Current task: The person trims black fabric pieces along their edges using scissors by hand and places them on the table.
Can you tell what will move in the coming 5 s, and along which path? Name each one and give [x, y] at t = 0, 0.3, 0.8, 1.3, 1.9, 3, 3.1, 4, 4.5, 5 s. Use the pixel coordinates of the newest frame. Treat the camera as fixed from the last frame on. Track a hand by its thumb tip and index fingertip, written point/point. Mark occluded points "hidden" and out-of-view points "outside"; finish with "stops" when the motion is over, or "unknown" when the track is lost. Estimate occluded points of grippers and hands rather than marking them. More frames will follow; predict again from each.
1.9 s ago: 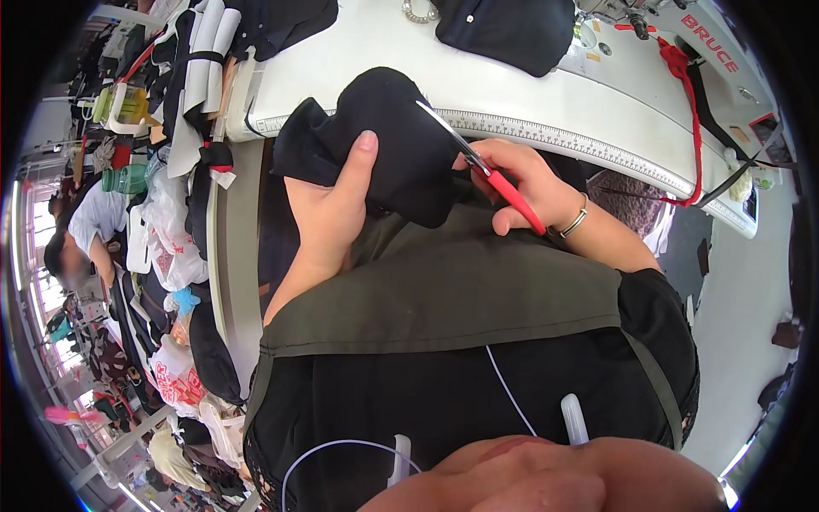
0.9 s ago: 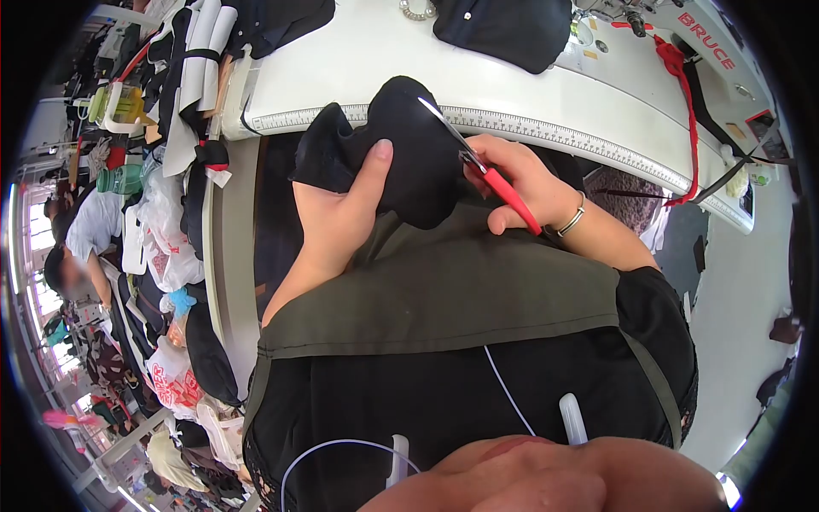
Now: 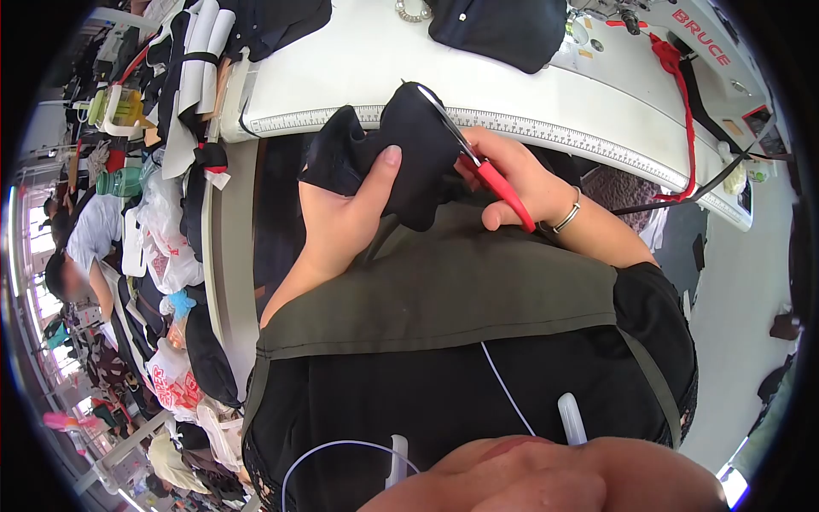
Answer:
red-handled scissors: [479, 161] [480, 160] [482, 163] [480, 166] [483, 172] [487, 177] [487, 180] stops
black fabric pocket piece: [394, 151] [393, 153] [380, 155] [362, 162] [376, 174] [353, 170] [358, 181] [367, 188] [381, 194] [382, 194]
left hand: [398, 152]/[372, 127] [390, 152]/[353, 113] [369, 147]/[340, 105] [348, 144]/[320, 102] [375, 165]/[357, 110] [345, 146]/[331, 102] [354, 152]/[342, 106] [368, 150]/[359, 109] [382, 153]/[377, 115] [384, 147]/[380, 120]
right hand: [496, 237]/[446, 148] [489, 232]/[455, 152] [500, 238]/[459, 158] [500, 237]/[457, 160] [513, 254]/[456, 165] [520, 256]/[464, 173] [522, 259]/[463, 178] [514, 262]/[464, 175] [515, 263]/[460, 173] [500, 260]/[457, 171]

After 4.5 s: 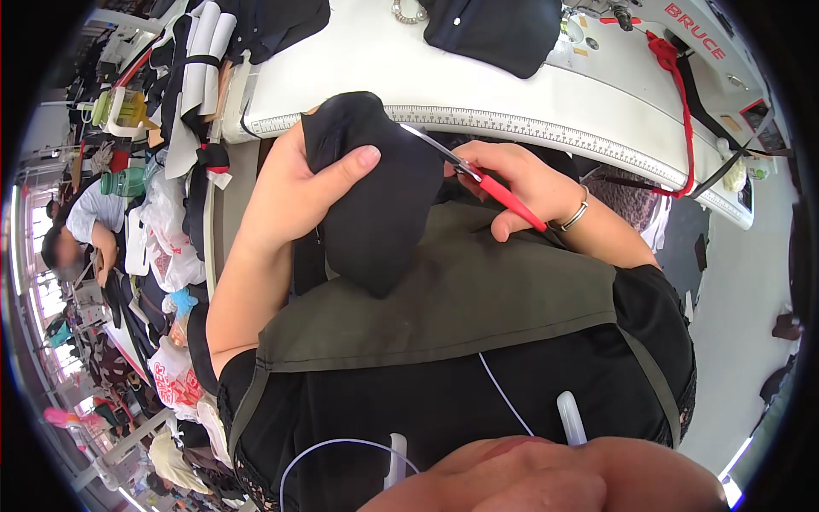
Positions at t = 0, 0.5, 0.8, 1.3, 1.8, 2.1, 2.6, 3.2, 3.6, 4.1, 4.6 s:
red-handled scissors: [477, 178] [475, 178] [473, 176] [474, 171] [452, 150] [404, 113] [329, 104] [340, 77] [342, 69] [351, 53] [344, 56]
black fabric pocket piece: [374, 189] [375, 190] [373, 189] [374, 187] [343, 187] [350, 196] [321, 185] [309, 160] [296, 155] [281, 144] [278, 136]
left hand: [374, 149]/[369, 114] [376, 144]/[373, 119] [367, 139]/[373, 130] [360, 137]/[375, 131] [338, 134]/[354, 130] [363, 163]/[366, 143] [307, 163]/[310, 149] [301, 150]/[308, 132] [296, 155]/[292, 152] [264, 142]/[270, 145] [262, 129]/[277, 128]
right hand: [506, 257]/[453, 170] [492, 255]/[451, 168] [494, 253]/[452, 170] [493, 240]/[455, 169] [482, 193]/[434, 155] [388, 164]/[375, 112] [331, 141]/[316, 119] [333, 113]/[323, 91] [333, 103]/[324, 83] [334, 85]/[330, 61] [330, 80]/[327, 68]

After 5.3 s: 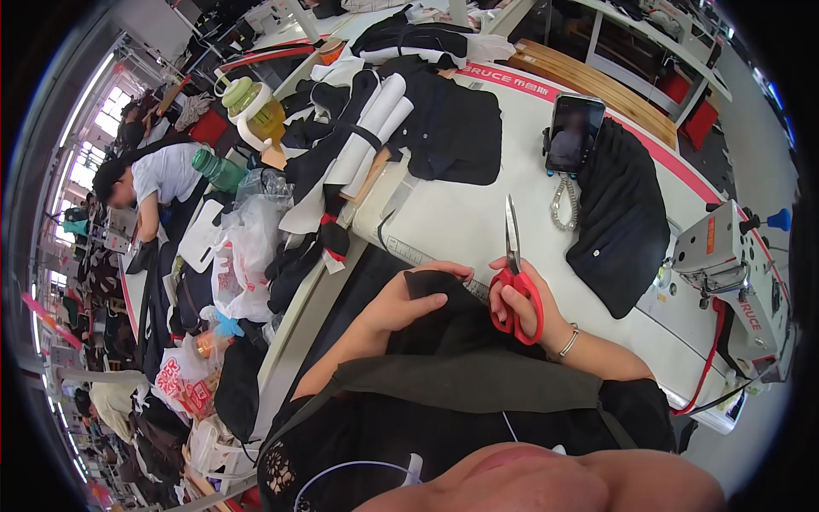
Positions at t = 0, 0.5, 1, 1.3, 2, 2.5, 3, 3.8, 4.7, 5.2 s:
red-handled scissors: [514, 270] [513, 271] [504, 289] [502, 298] [495, 314] [501, 309] [529, 270] [499, 289] [511, 275] [518, 271]
black fabric pocket piece: [448, 312] [449, 312] [425, 304] [417, 301] [439, 303] [444, 306] [479, 325] [485, 325] [487, 314] [490, 309]
left hand: [448, 302]/[465, 273] [451, 303]/[469, 275] [416, 286]/[432, 271] [376, 283]/[394, 271] [411, 287]/[433, 282] [430, 301]/[448, 292] [473, 329]/[485, 306] [489, 343]/[494, 316] [490, 321]/[498, 307] [493, 315]/[502, 304]
right hand: [502, 286]/[493, 267] [504, 284]/[492, 268] [517, 322]/[479, 294] [538, 330]/[478, 307] [523, 350]/[472, 321] [510, 349]/[479, 311] [504, 289]/[505, 257] [480, 320]/[483, 282] [492, 304]/[491, 274] unknown

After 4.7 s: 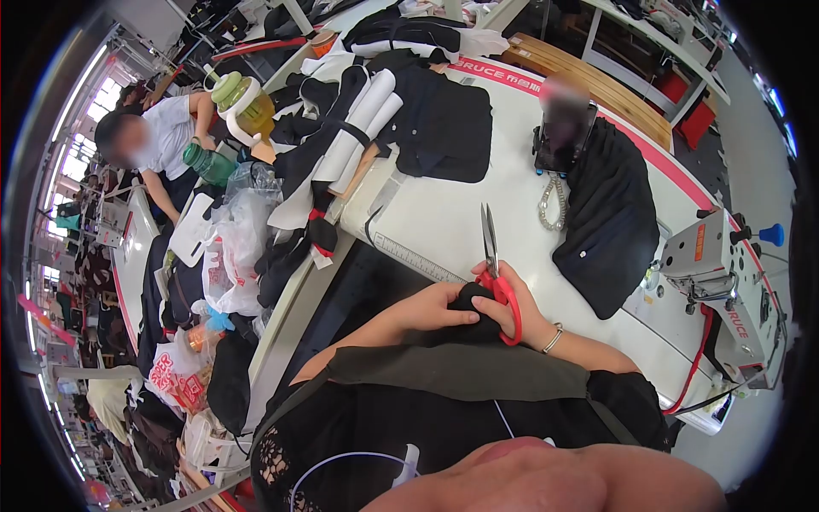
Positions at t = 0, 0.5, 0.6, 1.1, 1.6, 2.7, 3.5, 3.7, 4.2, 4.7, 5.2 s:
red-handled scissors: [495, 275] [503, 271] [504, 270] [511, 266] [501, 270] [500, 273] [500, 272] [499, 272] [501, 270] [510, 264] [507, 264]
left hand: [474, 319]/[483, 305] [478, 313]/[487, 303] [478, 313]/[487, 302] [450, 263]/[456, 255] outside/[94, 411] [235, 497]/[157, 412] [424, 223]/[423, 211] [430, 218]/[431, 205] [437, 222]/[435, 204] [434, 189]/[437, 177] [439, 207]/[440, 202]

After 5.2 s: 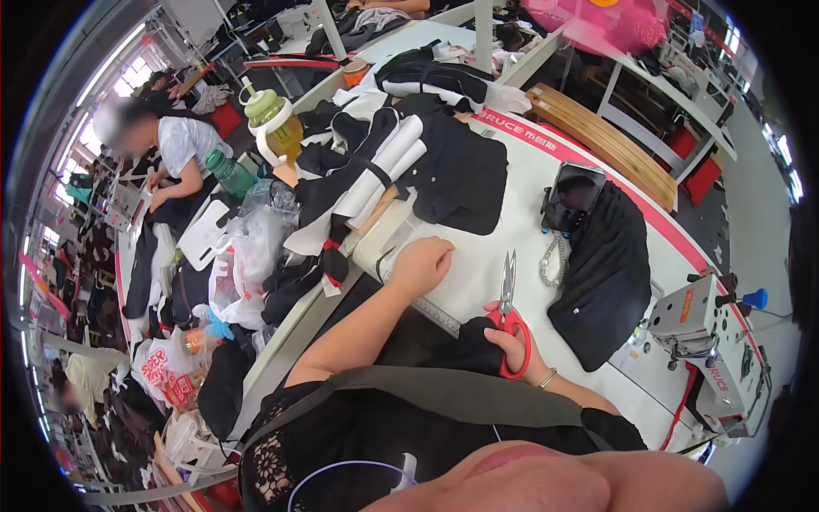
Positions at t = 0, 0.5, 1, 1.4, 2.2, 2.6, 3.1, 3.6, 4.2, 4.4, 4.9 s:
red-handled scissors: [505, 315] [505, 314] [504, 315] [504, 316] [505, 315] [504, 316] [501, 320] [513, 315] [521, 304] [522, 308] [519, 371]
black fabric pocket piece: [471, 346] [471, 344] [471, 346] [470, 347] [472, 345] [470, 347] [468, 352] [472, 353] [469, 344] [473, 342] [475, 397]
left hand: [449, 255]/[450, 250] [449, 255]/[450, 251] [448, 255]/[450, 250] [448, 254]/[449, 250] [449, 253]/[450, 250] [447, 254]/[449, 249] [447, 255]/[447, 252] [447, 259]/[452, 249] outside outside [425, 364]/[433, 359]
right hand: [486, 333]/[485, 308] [486, 335]/[484, 311] [485, 335]/[484, 311] [484, 335]/[484, 312] [486, 334]/[485, 311] [484, 336]/[484, 312] [481, 341]/[480, 316] [490, 330]/[494, 305] [499, 315]/[503, 293] [499, 320]/[505, 295] [491, 385]/[499, 357]

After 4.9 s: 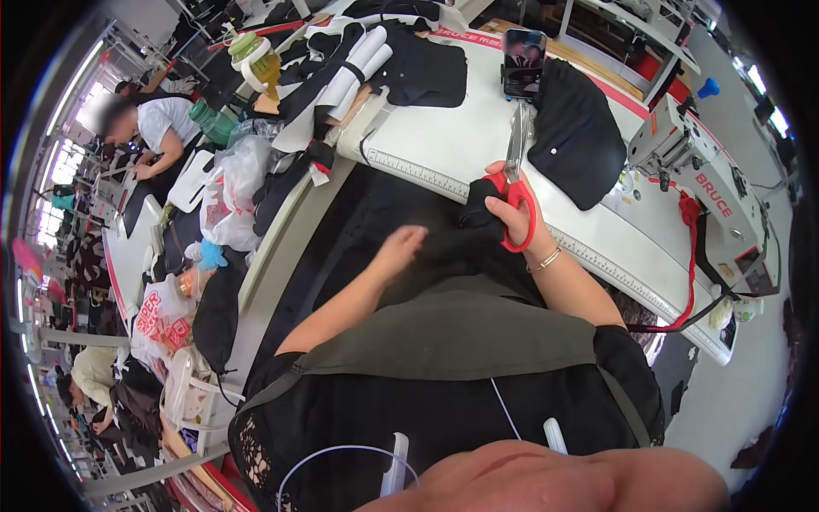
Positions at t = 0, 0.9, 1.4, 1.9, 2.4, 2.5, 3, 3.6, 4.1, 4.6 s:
red-handled scissors: [512, 180] [520, 189] [536, 204] [531, 195] [514, 200] [521, 201] [522, 210] [517, 191] [512, 220] [500, 246]
black fabric pocket piece: [476, 220] [442, 237] [457, 220] [470, 226] [464, 221] [463, 219] [461, 228] [460, 225] [428, 198] [432, 197]
left hand: [421, 229]/[428, 230] [415, 242]/[428, 224] [422, 206]/[439, 202] [442, 234]/[454, 225] [448, 197]/[464, 196] [453, 202]/[464, 192] [461, 220]/[460, 194] [439, 217]/[456, 196] [407, 184]/[414, 163] [411, 191]/[412, 165]
right hand: [488, 201]/[488, 171] [497, 207]/[500, 178] [507, 227]/[514, 194] [506, 214]/[510, 185] [486, 219]/[493, 188] [493, 219]/[500, 188] [488, 231]/[499, 195] [486, 219]/[497, 178] [517, 265]/[490, 214] [507, 304]/[480, 232]

